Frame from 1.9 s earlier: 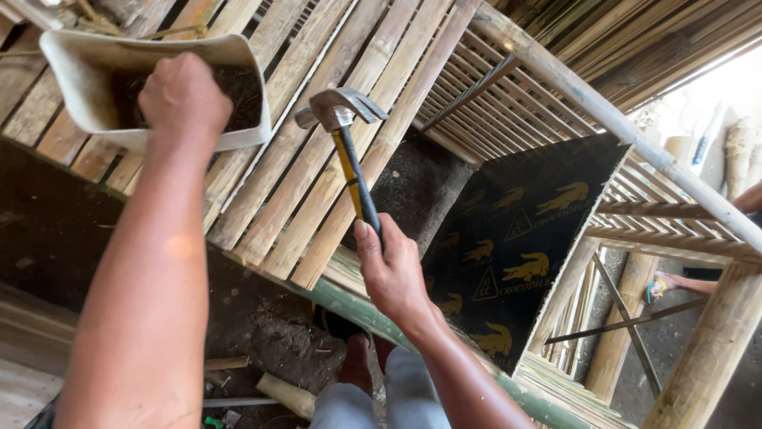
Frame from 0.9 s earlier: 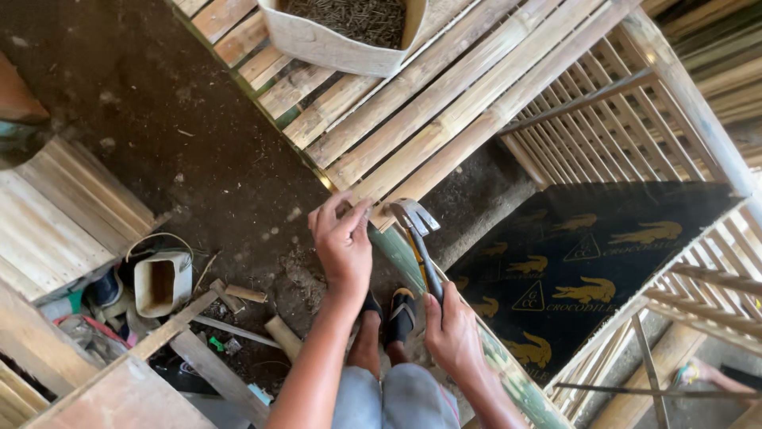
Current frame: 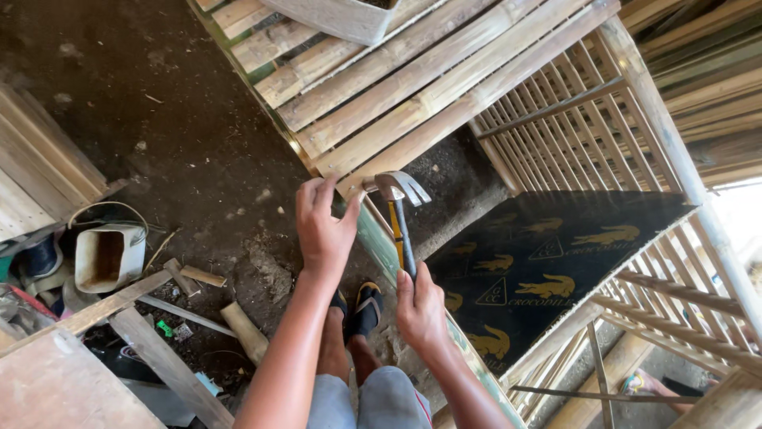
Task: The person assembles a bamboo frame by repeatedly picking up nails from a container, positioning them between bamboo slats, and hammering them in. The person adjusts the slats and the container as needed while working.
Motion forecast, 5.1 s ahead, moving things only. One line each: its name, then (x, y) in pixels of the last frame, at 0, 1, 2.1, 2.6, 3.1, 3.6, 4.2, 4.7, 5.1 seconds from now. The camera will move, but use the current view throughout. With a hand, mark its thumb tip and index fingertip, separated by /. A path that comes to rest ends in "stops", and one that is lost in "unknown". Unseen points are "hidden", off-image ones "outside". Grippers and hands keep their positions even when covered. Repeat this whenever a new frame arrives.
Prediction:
claw hammer with yellow and black handle: (399, 226) (391, 224) (363, 106) stops
left hand: (355, 199)/(338, 177) (358, 203)/(339, 183) (247, 5)/outside outside outside outside (406, 115)/(399, 91) (528, 130)/(547, 60) (541, 190)/(597, 124)
right hand: (402, 274)/(409, 281) (398, 275)/(404, 276) (401, 78)/(402, 61) outside outside (500, 16)/outside (430, 123)/(436, 97) (609, 132)/(558, 82) (622, 198)/(593, 136)

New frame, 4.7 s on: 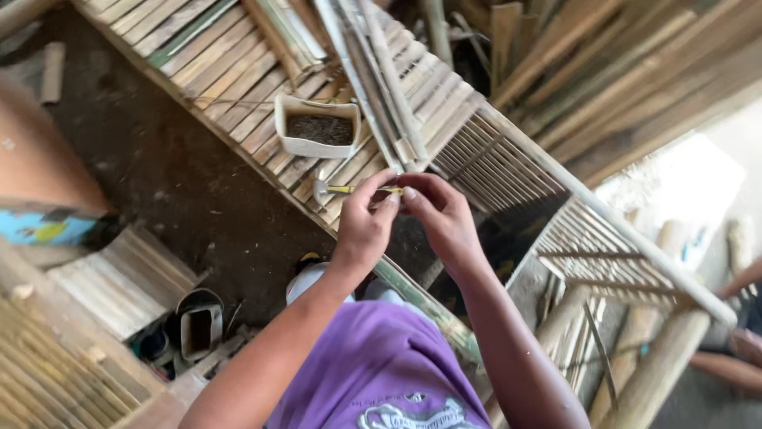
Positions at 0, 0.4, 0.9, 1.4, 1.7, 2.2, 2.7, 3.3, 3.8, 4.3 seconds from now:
weathered grey bamboo slat: hidden hidden hidden hidden hidden hidden (368, 68) (420, 107) (399, 193) (441, 183)
left hand: (395, 195)/(398, 171) (396, 213)/(409, 190) (428, 236)/(451, 222) (436, 241)/(450, 237) (422, 234)/(431, 231) (352, 152)/(359, 150) (354, 134)/(361, 132) (427, 147)/(405, 129) (410, 184)/(413, 181) (441, 219)/(442, 216)
right hand: (408, 193)/(400, 179) (402, 210)/(404, 195) (433, 234)/(442, 224) (448, 242)/(445, 243) (433, 233)/(430, 235) (362, 153)/(364, 155) (392, 133)/(397, 130) (412, 190)/(423, 183) (512, 168)/(535, 144) (470, 142)/(473, 142)

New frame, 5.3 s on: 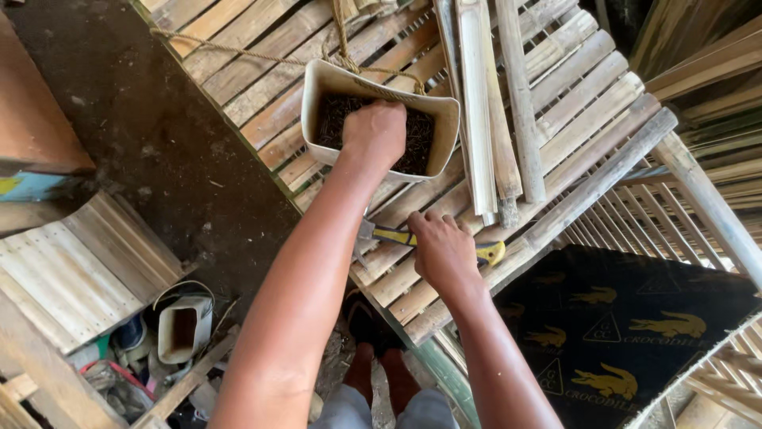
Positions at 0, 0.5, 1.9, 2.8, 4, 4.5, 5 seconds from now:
claw hammer with yellow and black handle: (405, 237) (462, 284) (691, 110) (700, 168) outside (626, 183) (490, 206)
weathered grey bamboo slat: (542, 226) (542, 226) (485, 239) (489, 237) (480, 244) (543, 226) (543, 226)
left hand: (391, 128)/(394, 119) (400, 117)/(390, 119) (594, 184)/(597, 178) (618, 132)/(622, 124) (604, 131)/(625, 103) (515, 152)/(532, 138) (375, 124)/(372, 117)
right hand: (421, 241)/(413, 225) (470, 309)/(471, 294) (636, 127)/(638, 127) (668, 218)/(669, 235) (720, 217)/(704, 200) (607, 239)/(587, 259) (491, 256)/(486, 275)

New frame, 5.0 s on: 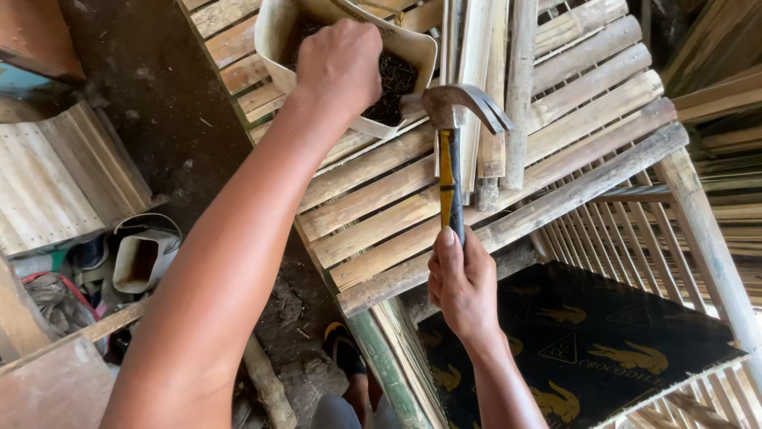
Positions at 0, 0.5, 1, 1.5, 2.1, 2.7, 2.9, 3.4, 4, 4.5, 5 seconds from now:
claw hammer with yellow and black handle: (450, 173) (410, 335) (411, 338) (409, 331) (474, 428) (418, 345) (417, 329) (517, 279) (550, 264) (648, 232) (580, 247)
weathered grey bamboo slat: (518, 222) (510, 222) (510, 221) (511, 221) (505, 220) (499, 229) (491, 240) (514, 227) stops
tan bamboo slat with pale inner face: (476, 72) (476, 72) (476, 72) (476, 72) (476, 72) (476, 72) (476, 72) (467, 79) (506, 145) (528, 240) (523, 250)
left hand: (360, 72)/(358, 63) (347, 278)/(350, 265) (361, 286)/(364, 280) (358, 283)/(361, 280) (369, 294)/(350, 274) (370, 297)/(349, 274) (358, 301)/(337, 279) (460, 132)/(449, 123) (459, 262)/(433, 231) (396, 324)/(397, 288) (409, 276)/(401, 247)
right hand: (446, 234)/(438, 256) (414, 383)/(425, 397) (413, 392)/(416, 409) (408, 380)/(416, 396) outside/(406, 426) (405, 388)/(415, 394) (414, 376)/(421, 385) (470, 298)/(470, 291) (507, 274)/(513, 255) (607, 226)/(616, 221) (522, 253)/(528, 240)

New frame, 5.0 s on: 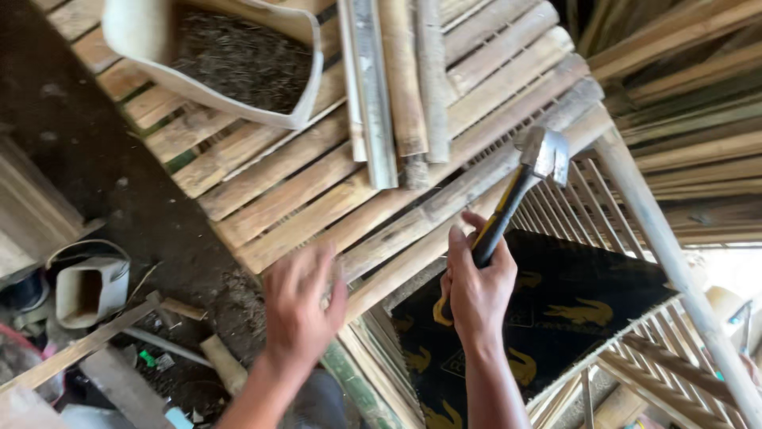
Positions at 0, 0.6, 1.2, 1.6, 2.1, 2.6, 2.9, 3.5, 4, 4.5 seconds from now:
claw hammer with yellow and black handle: (506, 214) (362, 135) (593, 206) (605, 196) (612, 163) (597, 198) (600, 198) (632, 153) (585, 180) (358, 172)
tan bamboo slat with pale inner face: (438, 244) (438, 244) (438, 244) (564, 130) (439, 207) (527, 151) (531, 153) (538, 150) (473, 218) (473, 218)
left hand: (346, 269)/(331, 240) (274, 65)/(282, 72) (515, 167)/(510, 159) (569, 114)/(576, 105) (566, 124)/(565, 118) (525, 181)/(537, 150) (526, 186)/(531, 146) (528, 183)/(538, 149) (532, 152)/(539, 119) (287, 86)/(286, 78)
right hand: (451, 229)/(459, 215) (337, 197)/(355, 151) (575, 235)/(565, 229) (586, 226)/(580, 229) (595, 205)/(582, 222) (582, 229)/(566, 242) (584, 225)/(568, 239) (615, 191)/(602, 206) (565, 234)/(542, 248) (348, 228)/(338, 246)

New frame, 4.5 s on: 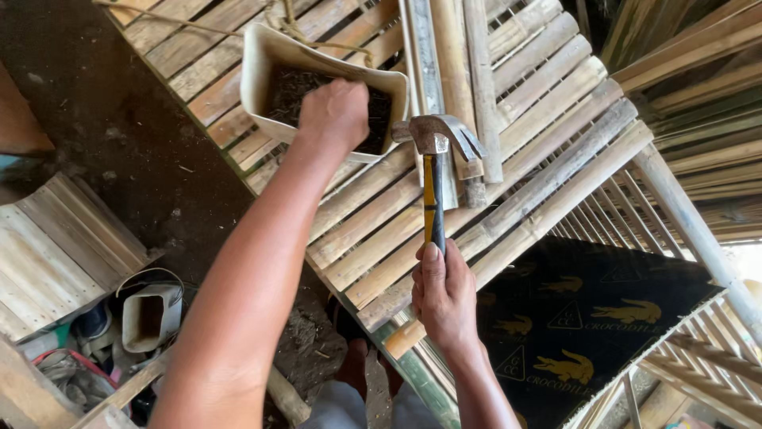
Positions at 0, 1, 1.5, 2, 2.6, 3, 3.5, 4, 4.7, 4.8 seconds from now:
claw hammer with yellow and black handle: (433, 197) (476, 283) (449, 365) (469, 368) (450, 349) (451, 339) (452, 340) (450, 351) (535, 276) (535, 286)
white plastic nail container with rope handle: (319, 95) (348, 179) (370, 205) stops
tan bamboo slat with pale inner face: (524, 235) (524, 235) (524, 235) (516, 235) (511, 244) (510, 241) (509, 243) (506, 248) (517, 245) (517, 245)
left hand: (352, 123)/(350, 116) (393, 205)/(400, 205) (385, 321)/(375, 302) (394, 319)/(394, 316) (401, 330)/(380, 317) (401, 325)/(379, 311) (407, 329)/(379, 311) (407, 328)/(365, 311) (448, 181)/(435, 144) (447, 182)/(426, 152)
right hand: (430, 247)/(417, 263) (475, 337)/(459, 347) (468, 405)/(475, 411) (485, 416)/(484, 424) (465, 390)/(471, 397) (470, 379)/(473, 391) (465, 392)/(462, 394) (466, 390)/(473, 387) (494, 294)/(492, 302) (494, 301)/(491, 312)

